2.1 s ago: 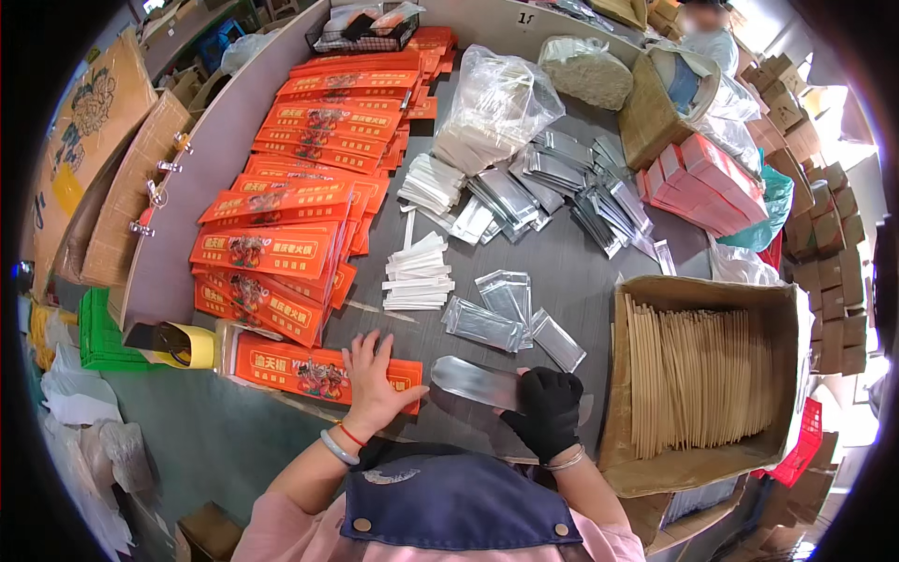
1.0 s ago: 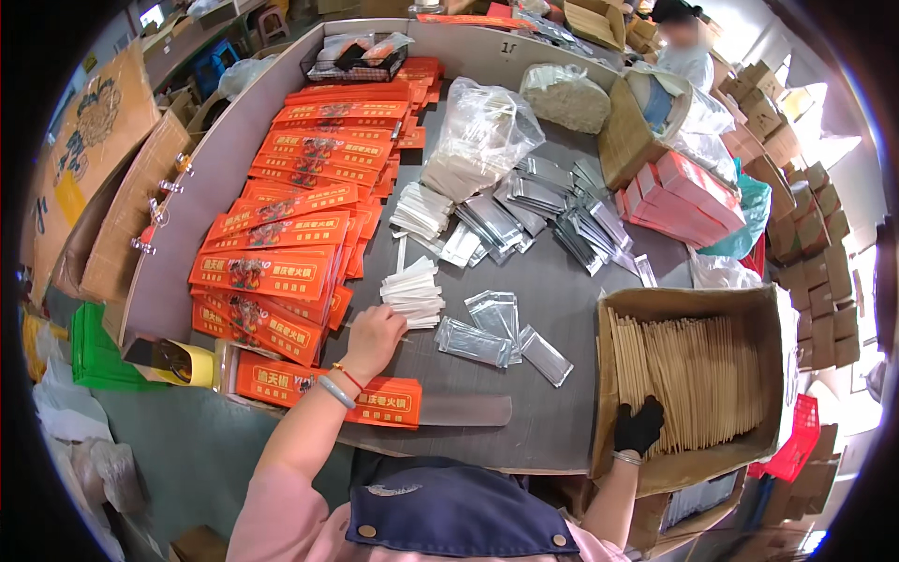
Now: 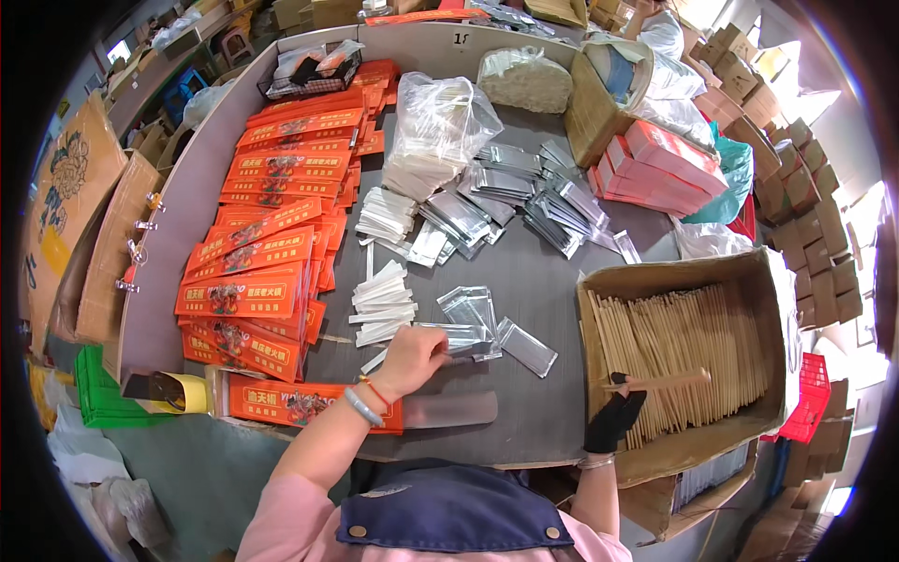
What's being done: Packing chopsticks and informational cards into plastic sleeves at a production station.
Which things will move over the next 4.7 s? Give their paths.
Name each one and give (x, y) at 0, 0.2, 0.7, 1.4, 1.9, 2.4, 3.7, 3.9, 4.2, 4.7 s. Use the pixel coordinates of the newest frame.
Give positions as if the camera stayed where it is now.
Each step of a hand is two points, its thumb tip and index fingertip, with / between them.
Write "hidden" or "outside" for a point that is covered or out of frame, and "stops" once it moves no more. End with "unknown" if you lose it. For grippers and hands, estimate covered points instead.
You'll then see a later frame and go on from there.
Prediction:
curved metal guide scoop: (442, 410) (442, 410) (442, 410) (474, 382) (445, 414) (446, 404) stops
orange printed sleeve: (312, 406) (312, 406) (336, 408) (249, 295) (238, 294) stops
orange printed sleeve: hidden hidden hidden (313, 405) (313, 405) (313, 405) (313, 405) (318, 403) (324, 405) (331, 405)
pair of wooden chopsticks: (660, 382) (544, 354) (459, 401) hidden hidden hidden hidden hidden hidden hidden
pair of wooden chopsticks: hidden hidden hidden hidden hidden hidden hidden (575, 361) (481, 407) (439, 411)
silver flat packet: (454, 340) (454, 409) (444, 408) hidden hidden hidden hidden hidden hidden hidden
silver flat packet: hidden (448, 337) (448, 337) (448, 337) (448, 337) (448, 337) (441, 408) (441, 407) (438, 409) hidden
white wrapped toothpick: (458, 341) (448, 406) hidden hidden hidden hidden hidden hidden hidden hidden
white wrapped toothpick: hidden (384, 355) (384, 355) (384, 355) (384, 355) (391, 348) (437, 405) (439, 405) hidden hidden
left hand: (447, 363)/(444, 349) (437, 418)/(436, 397) (423, 430)/(419, 388) (324, 318)/(322, 300) (405, 410)/(368, 364) (387, 356)/(384, 352) (404, 418)/(398, 395) (398, 427)/(394, 392) (407, 433)/(403, 391) (422, 425)/(424, 382)
right hand: (626, 388)/(623, 381) (574, 381)/(570, 373) (503, 406)/(505, 392) (492, 409)/(512, 371) (444, 439)/(453, 399) (620, 395)/(633, 392) (610, 396)/(618, 394) (603, 386)/(603, 374) (491, 415)/(482, 402) (457, 410)/(464, 393)

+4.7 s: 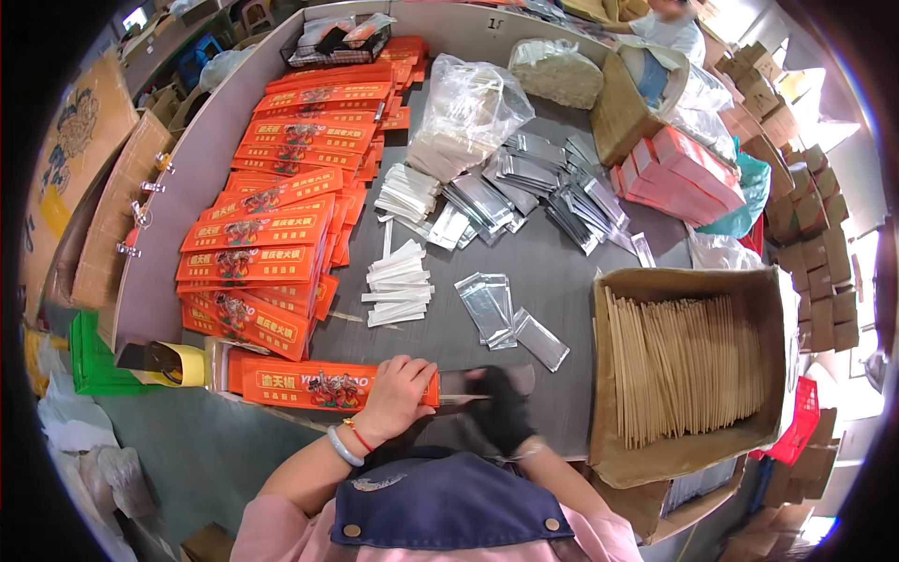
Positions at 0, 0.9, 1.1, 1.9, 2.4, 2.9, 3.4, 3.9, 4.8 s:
curved metal guide scoop: (471, 382) (486, 373) (486, 369) (490, 374) (471, 401) (434, 403) (456, 398) stops
orange printed sleeve: (337, 385) (249, 258) (276, 210) hidden hidden hidden hidden hidden hidden
silver flat packet: hidden hidden hidden hidden hidden hidden (463, 350) (460, 354) (452, 395)
white wrapped toothpick: hidden hidden hidden hidden hidden hidden (404, 312) (454, 355) (445, 394)
pile of orange sleeves: (258, 264) (255, 260) (273, 229) (287, 202) stops
left hand: (429, 411)/(435, 367) (299, 340)/(262, 262) (319, 284)/(289, 213) (404, 359)/(394, 335) (407, 401)/(376, 360) (402, 377)/(383, 335) (396, 318)/(392, 316) (440, 361)/(440, 344) (430, 405)/(426, 393)
right hand: (465, 399)/(474, 382) (489, 401)/(515, 369) (490, 399)/(518, 369) (502, 400)/(520, 378) (489, 424)/(500, 386) (444, 399)/(454, 357) (530, 368)/(545, 339) (609, 396)/(619, 396) (607, 392)/(613, 392)

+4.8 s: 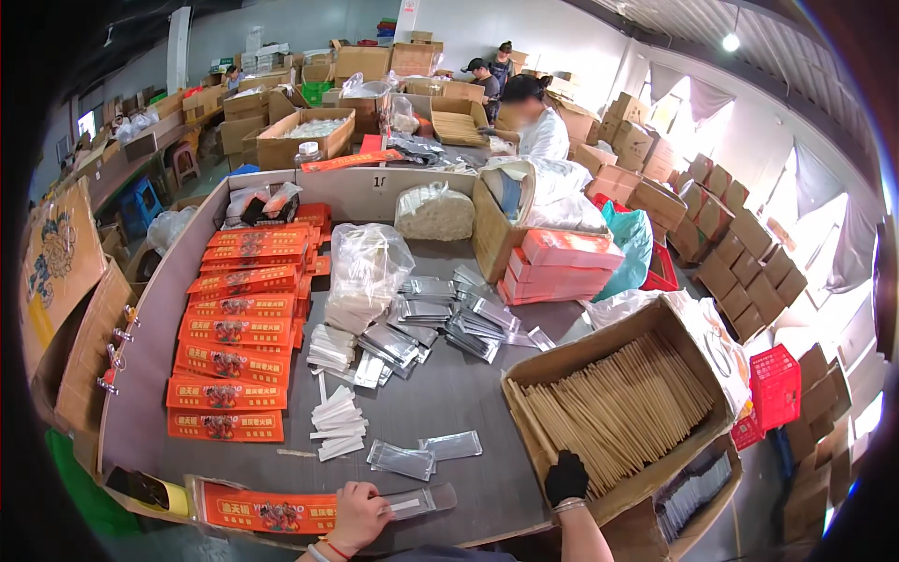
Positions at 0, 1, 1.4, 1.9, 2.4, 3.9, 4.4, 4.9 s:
curved metal guide scoop: (414, 502) (412, 494) (417, 483) (404, 505) (405, 494) stops
orange printed sleeve: (285, 511) (304, 508) (227, 433) stops
orange printed sleeve: hidden hidden (287, 515) (287, 515) (287, 515) (287, 515) (287, 515) (309, 515)
pair of wooden chopsticks: hidden hidden hidden hidden hidden hidden (488, 464) (423, 501)
silver flat packet: (400, 459) (400, 459) (400, 459) (400, 459) (400, 459) (412, 488) (404, 508) (415, 501)
white wrapped toothpick: hidden hidden hidden hidden (348, 447) (413, 485) (406, 510) hidden
left hand: (392, 517)/(385, 508) (390, 517)/(394, 493) (313, 465)/(302, 448) (371, 516)/(328, 478) (340, 454)/(337, 452) (402, 498)/(394, 484) (372, 532)/(365, 498) (392, 526)/(385, 489)
right hand: (551, 464)/(558, 462) (402, 518)/(401, 486) (445, 506)/(453, 474) (420, 532)/(419, 498) (564, 461)/(581, 448) (567, 466)/(576, 457) (531, 478)/(528, 467) (449, 501)/(449, 489)

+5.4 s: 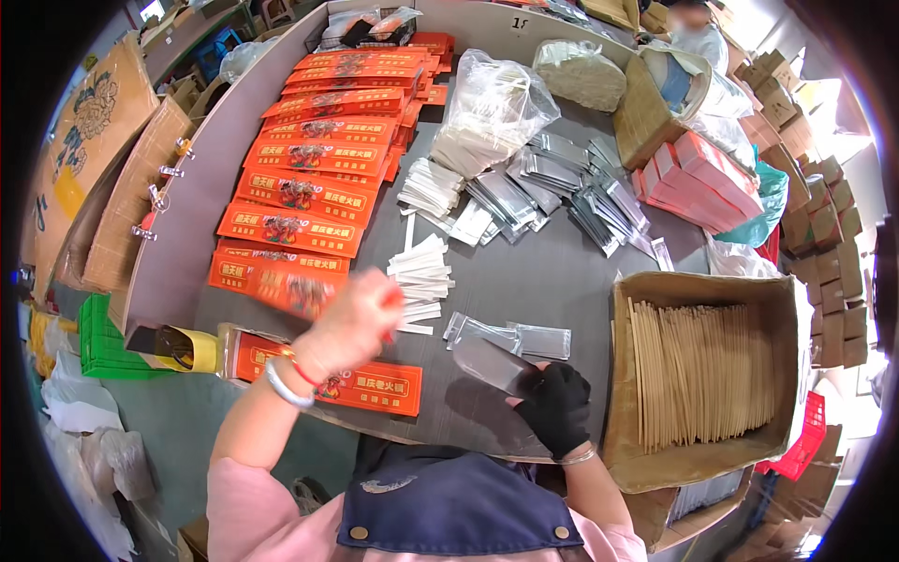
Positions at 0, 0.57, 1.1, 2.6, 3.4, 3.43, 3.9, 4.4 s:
curved metal guide scoop: (506, 371) (460, 402) (463, 389) (469, 388) (478, 398) (478, 398) (442, 394) (474, 395)
orange printed sleeve: (306, 292) (275, 260) (275, 260) (275, 260) hidden hidden hidden hidden
orange printed sleeve: (327, 379) (327, 379) (327, 379) (342, 379) (274, 259) stops
left hand: (386, 336)/(391, 326) (420, 394)/(384, 341) (429, 337)/(428, 329) (433, 403)/(445, 383) (423, 396)/(385, 341) (423, 396)/(386, 341) (419, 374)/(400, 330) (406, 311)/(403, 312)
right hand: (506, 408)/(527, 375) (458, 426)/(471, 385) (636, 399)/(650, 396) (475, 404)/(491, 360) (497, 423)/(511, 384) (498, 422)/(512, 384) (455, 412)/(469, 371) (640, 399)/(648, 399)

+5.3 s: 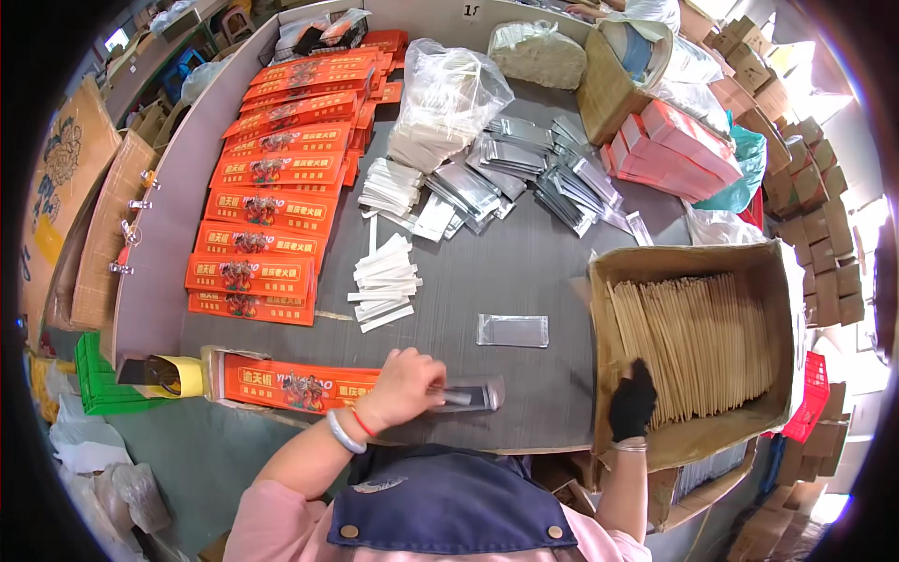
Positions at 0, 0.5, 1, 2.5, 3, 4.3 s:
curved metal guide scoop: (457, 398) (457, 398) (458, 384) (460, 389) (460, 389) (472, 368)
orange printed sleeve: (315, 389) (331, 392) (308, 366) (249, 286) (249, 286) hidden
pair of wooden chopsticks: (607, 334) (451, 385) hidden hidden hidden hidden
silver flat packet: (513, 330) (513, 330) (513, 330) (510, 332) (472, 371) hidden
white wrapped toothpick: hidden hidden hidden (506, 335) (468, 363) hidden
left hand: (438, 398)/(437, 378) (422, 416)/(422, 371) (394, 387)/(402, 377) (488, 339)/(491, 319) (454, 383)/(451, 367) (371, 367)/(353, 325)
right hand: (618, 375)/(624, 366) (490, 391)/(489, 377) (477, 411)/(491, 369) (633, 380)/(639, 381) (580, 371)/(577, 356) (492, 398)/(512, 362)

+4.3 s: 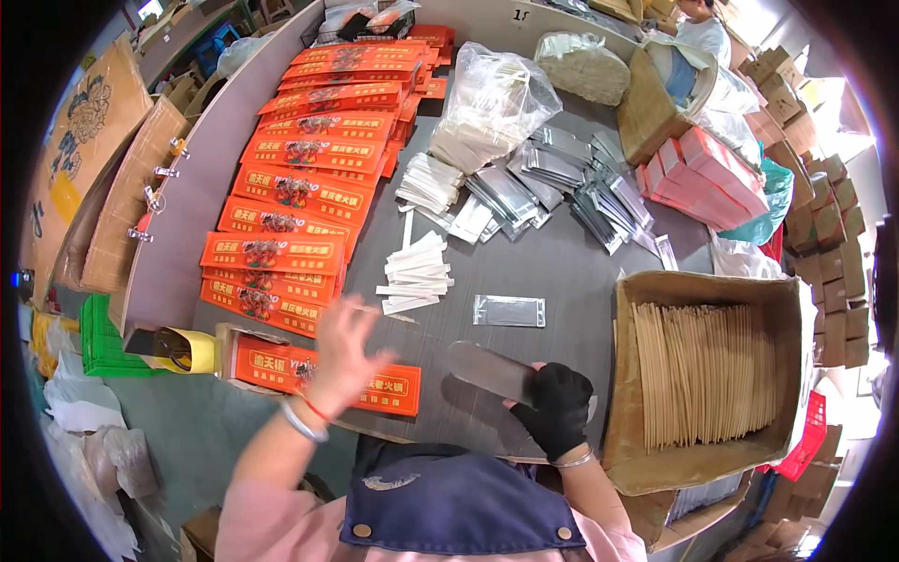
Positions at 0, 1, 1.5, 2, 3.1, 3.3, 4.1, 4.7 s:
curved metal guide scoop: (503, 375) (488, 394) (488, 394) (488, 394) (488, 394) (496, 378) (489, 380) (465, 392)
orange printed sleeve: (324, 377) (324, 377) (324, 377) (324, 377) (357, 376) (353, 377) (271, 240) (271, 240)
silver flat packet: (508, 311) (508, 311) (508, 311) (510, 338) hidden hidden hidden hidden
white wrapped toothpick: hidden (411, 300) (480, 305) (504, 336) hidden hidden hidden hidden
left hand: (393, 362)/(379, 318) (401, 294)/(398, 291) (472, 305)/(471, 299) (493, 353)/(490, 332) (445, 406)/(453, 361) (445, 405)/(452, 361) (417, 388)/(387, 339) (409, 370)/(391, 326)
right hand: (511, 405)/(536, 371) (645, 399)/(659, 396) (642, 402)/(653, 397) (636, 404)/(646, 399) (492, 394)/(497, 375) (505, 390)/(517, 375) (506, 408)/(527, 370) (504, 325)/(528, 286)

